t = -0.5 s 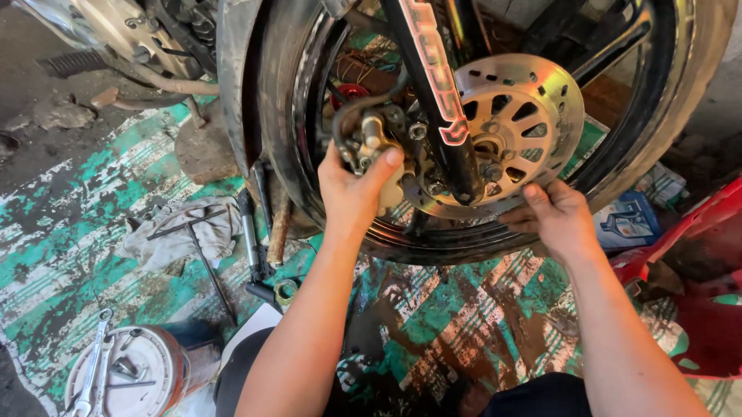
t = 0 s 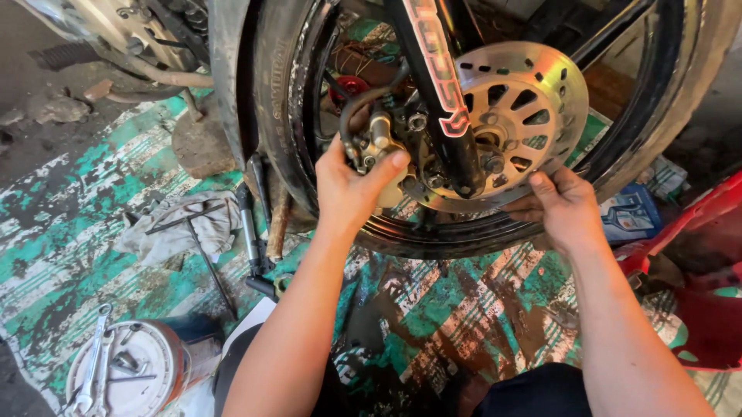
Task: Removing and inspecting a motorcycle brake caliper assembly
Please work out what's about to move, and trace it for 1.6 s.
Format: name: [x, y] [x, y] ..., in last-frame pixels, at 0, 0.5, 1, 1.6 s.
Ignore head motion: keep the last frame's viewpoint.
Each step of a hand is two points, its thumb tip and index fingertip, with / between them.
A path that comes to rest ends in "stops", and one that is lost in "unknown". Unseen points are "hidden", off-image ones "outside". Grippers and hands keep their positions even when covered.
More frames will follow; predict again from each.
brass-colored brake caliper: [384, 160] [377, 164] [335, 217] [367, 241]
left hand: [420, 160]/[388, 139] [410, 164]/[380, 151] [297, 192]/[356, 181] [323, 193]/[393, 198]
right hand: [535, 174]/[533, 167] [537, 169]/[534, 165] [534, 180]/[532, 185] [399, 332]/[437, 222]

